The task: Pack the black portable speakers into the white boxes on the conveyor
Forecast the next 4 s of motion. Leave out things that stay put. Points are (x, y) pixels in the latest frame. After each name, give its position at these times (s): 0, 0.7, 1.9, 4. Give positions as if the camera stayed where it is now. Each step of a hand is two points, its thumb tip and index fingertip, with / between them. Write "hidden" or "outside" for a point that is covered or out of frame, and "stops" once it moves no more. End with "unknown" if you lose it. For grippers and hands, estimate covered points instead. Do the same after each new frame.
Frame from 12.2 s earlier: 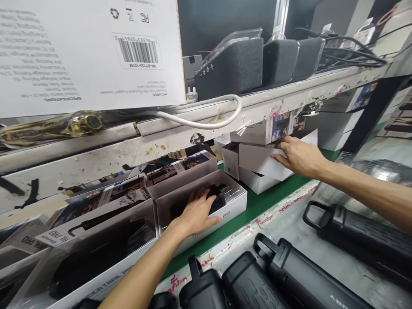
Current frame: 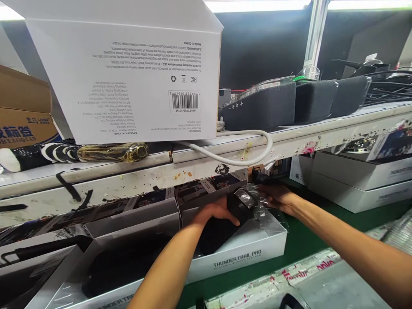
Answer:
black portable speaker: (122, 266) (122, 266) (122, 266) (104, 281)
white Thunder Trail Pro box: (113, 266) (113, 266) (113, 266) (103, 290)
white Thunder Trail Pro box: (232, 236) (232, 236) (216, 232) hidden
black portable speaker: (227, 220) hidden (213, 229) hidden
right hand: (255, 186)/(264, 190) (256, 200)/(262, 206) (246, 236)/(236, 219) unknown

